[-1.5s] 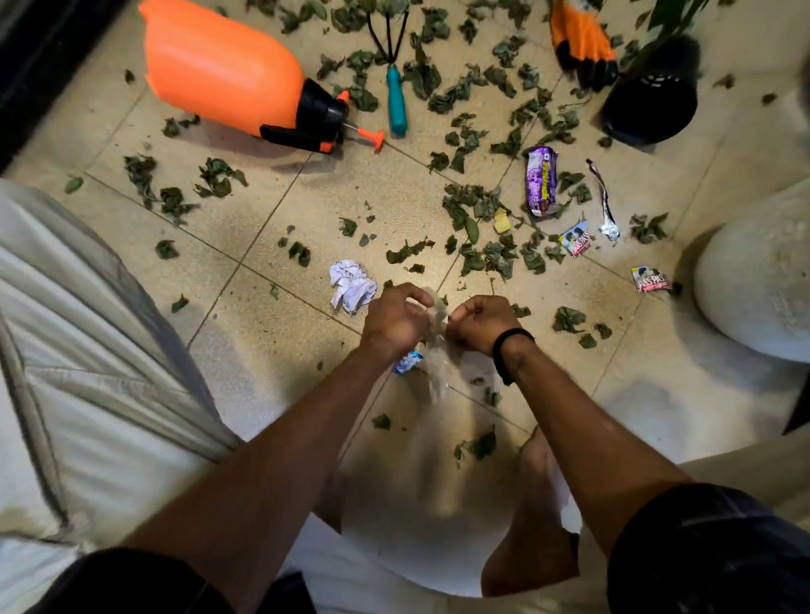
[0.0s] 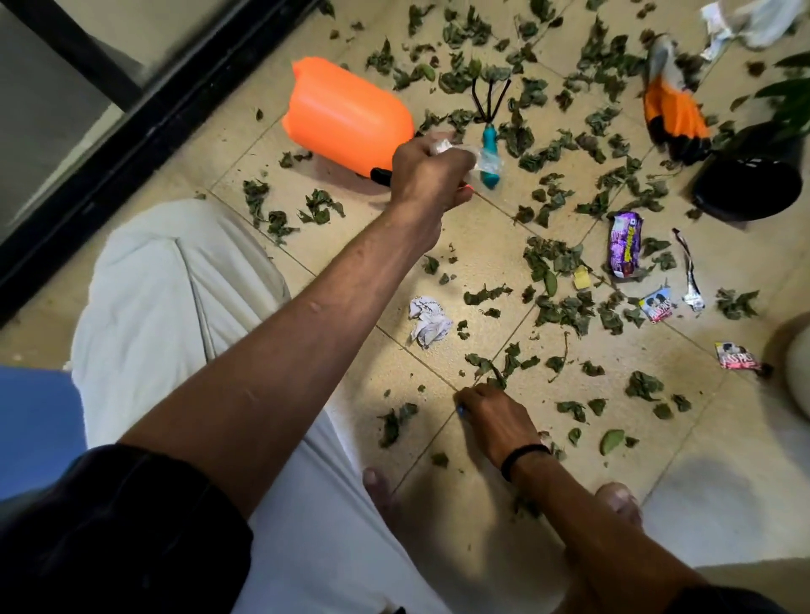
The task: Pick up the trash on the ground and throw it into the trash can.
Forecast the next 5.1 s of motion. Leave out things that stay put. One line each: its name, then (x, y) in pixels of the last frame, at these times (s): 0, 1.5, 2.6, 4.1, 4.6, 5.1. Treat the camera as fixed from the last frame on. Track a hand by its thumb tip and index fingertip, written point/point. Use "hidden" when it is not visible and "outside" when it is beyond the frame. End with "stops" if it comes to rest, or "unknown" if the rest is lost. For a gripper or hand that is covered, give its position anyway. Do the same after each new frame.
crumpled white paper: (429, 320) (504, 216) (565, 281) (553, 316) (532, 300) (547, 303)
small yellow scrap: (582, 277) (582, 277) (582, 277) (582, 277) (582, 277) (565, 270)
left hand: (466, 166)/(458, 149) (530, 135)/(534, 200) (598, 223)/(583, 241) (588, 261)/(576, 291) (573, 243)/(535, 273) (581, 247)/(565, 267)
right hand: (469, 412)/(457, 397) (520, 213)/(521, 206) (669, 301)/(662, 301) (573, 312)/(562, 289) (576, 291)/(576, 289) (569, 274)/(578, 268)

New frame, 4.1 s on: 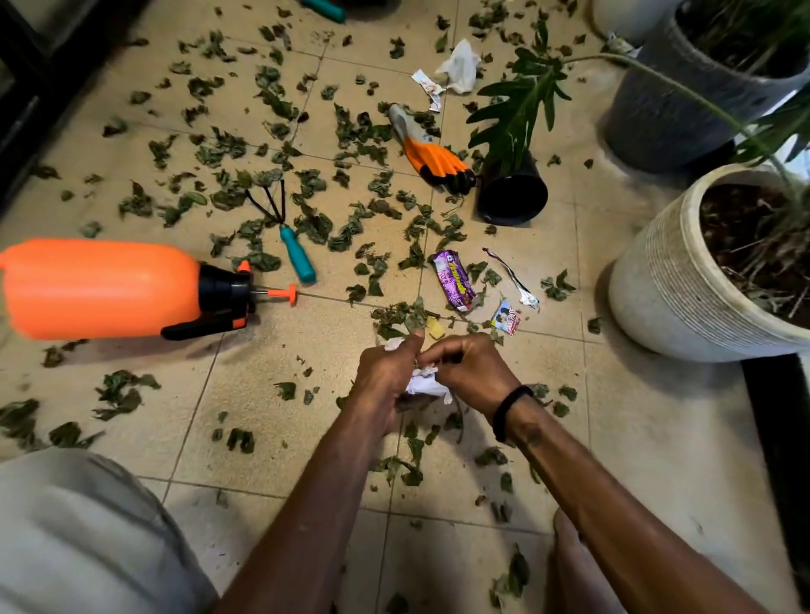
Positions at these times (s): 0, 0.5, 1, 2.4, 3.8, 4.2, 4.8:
crumpled white paper: (427, 382) (401, 374) (414, 369) (416, 385) (423, 366) (420, 380) (408, 381)
small yellow scrap: (435, 328) (435, 328) (409, 340) hidden hidden hidden hidden
purple snack wrapper: (453, 280) (453, 280) (453, 280) (408, 326) hidden hidden (409, 359)
blue and pink candy wrapper: (505, 317) (505, 317) (505, 317) (505, 317) (416, 345) (408, 294) (404, 294)
left hand: (423, 326)/(427, 358) (400, 317)/(387, 354) (411, 315)/(409, 335) (420, 342)/(437, 351) (416, 303)/(432, 336) (420, 312)/(399, 338) (414, 344)/(390, 350)
right hand: (438, 376)/(415, 363) (434, 344)/(434, 342) (414, 344)/(420, 334) (402, 342)/(414, 353) (422, 342)/(421, 340) (415, 353)/(412, 355) (390, 301)/(409, 287)

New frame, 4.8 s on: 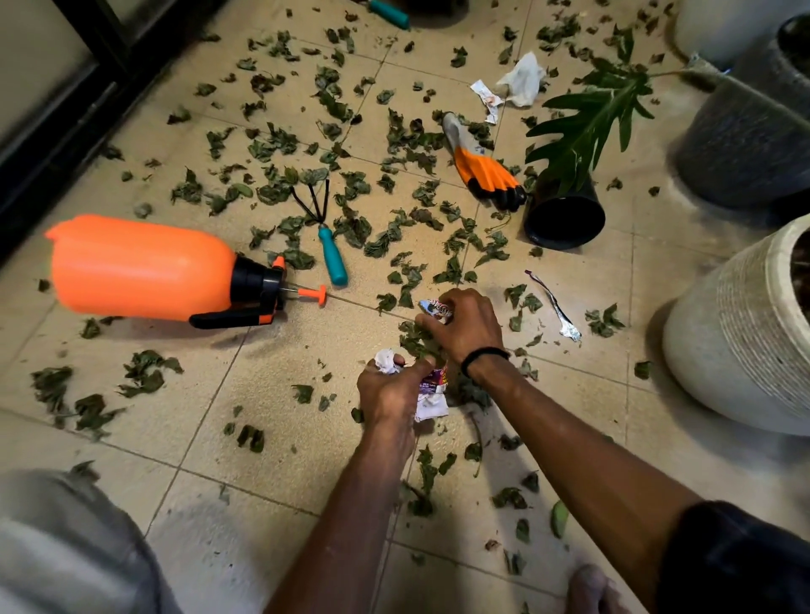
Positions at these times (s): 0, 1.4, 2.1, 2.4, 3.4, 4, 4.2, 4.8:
crumpled white paper: (429, 404) (422, 409) (411, 408) (413, 411) (376, 552) outside outside outside
torn silver wrapper strip: (557, 308) (549, 291) (545, 290) (546, 286) hidden hidden hidden hidden
left hand: (440, 366)/(414, 368) (421, 361)/(409, 378) (436, 335)/(399, 359) (443, 339)/(414, 361) unknown
right hand: (420, 315)/(442, 303) (555, 309)/(564, 299) (544, 299)/(557, 296) (559, 295)/(557, 300) unknown

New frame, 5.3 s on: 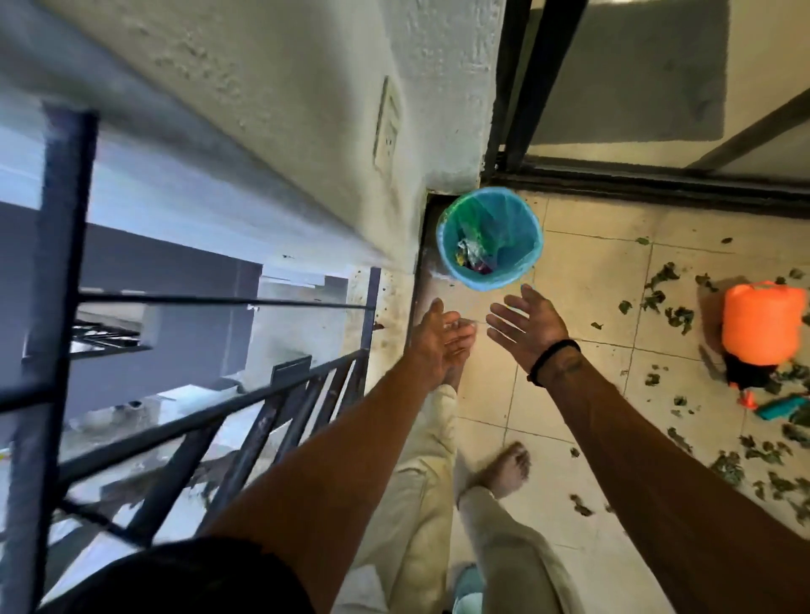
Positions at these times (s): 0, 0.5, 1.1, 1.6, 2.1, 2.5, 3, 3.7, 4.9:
left hand: (445, 302)/(468, 323) (653, 478)/(653, 502) outside outside outside outside outside outside outside
right hand: (515, 289)/(499, 304) (768, 549)/(722, 545) outside outside outside outside outside outside outside

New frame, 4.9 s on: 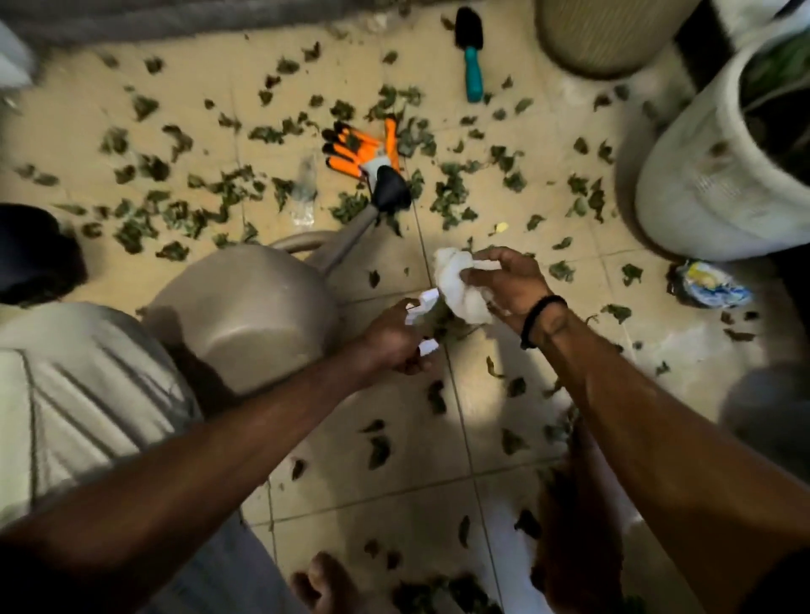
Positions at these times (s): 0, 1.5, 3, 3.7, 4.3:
white tissue: (462, 282) (439, 274) (170, 289) hidden hidden
white printed paper strip: (423, 310) (424, 255) (104, 271) (124, 301) (164, 287)
blue and yellow foil wrapper: (711, 285) (531, 213) (163, 271) (183, 327) (225, 289)
clear plastic strip: (304, 194) (304, 194) (304, 194) (230, 331) (196, 218)
left hand: (435, 335)/(438, 309) (431, 215)/(444, 235) (130, 253)/(149, 262) (134, 296)/(140, 306) (197, 272)/(208, 273)
right hand: (460, 280)/(469, 267) (558, 165)/(563, 219) (296, 238)/(305, 223) (244, 339)/(224, 307) (241, 260)/(248, 247)

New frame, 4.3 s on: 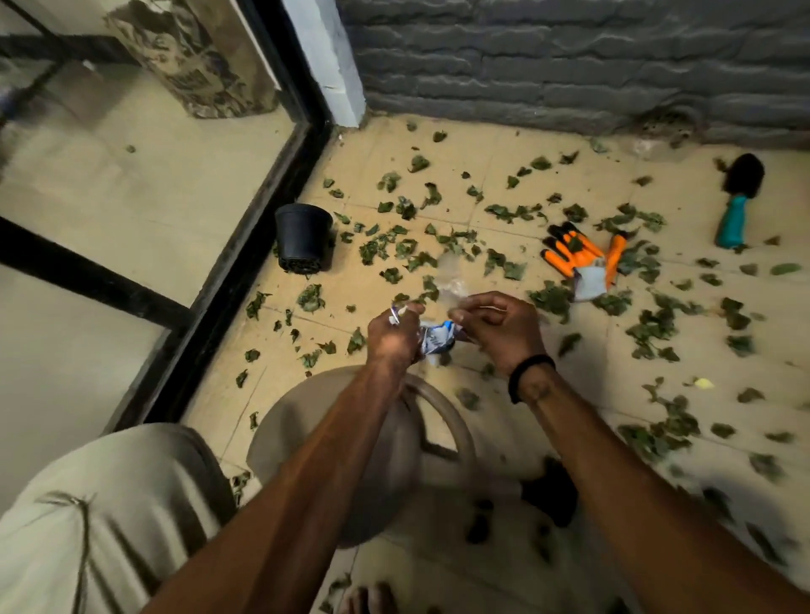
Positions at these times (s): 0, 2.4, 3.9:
blue and yellow foil wrapper: (438, 337) hidden (720, 393)

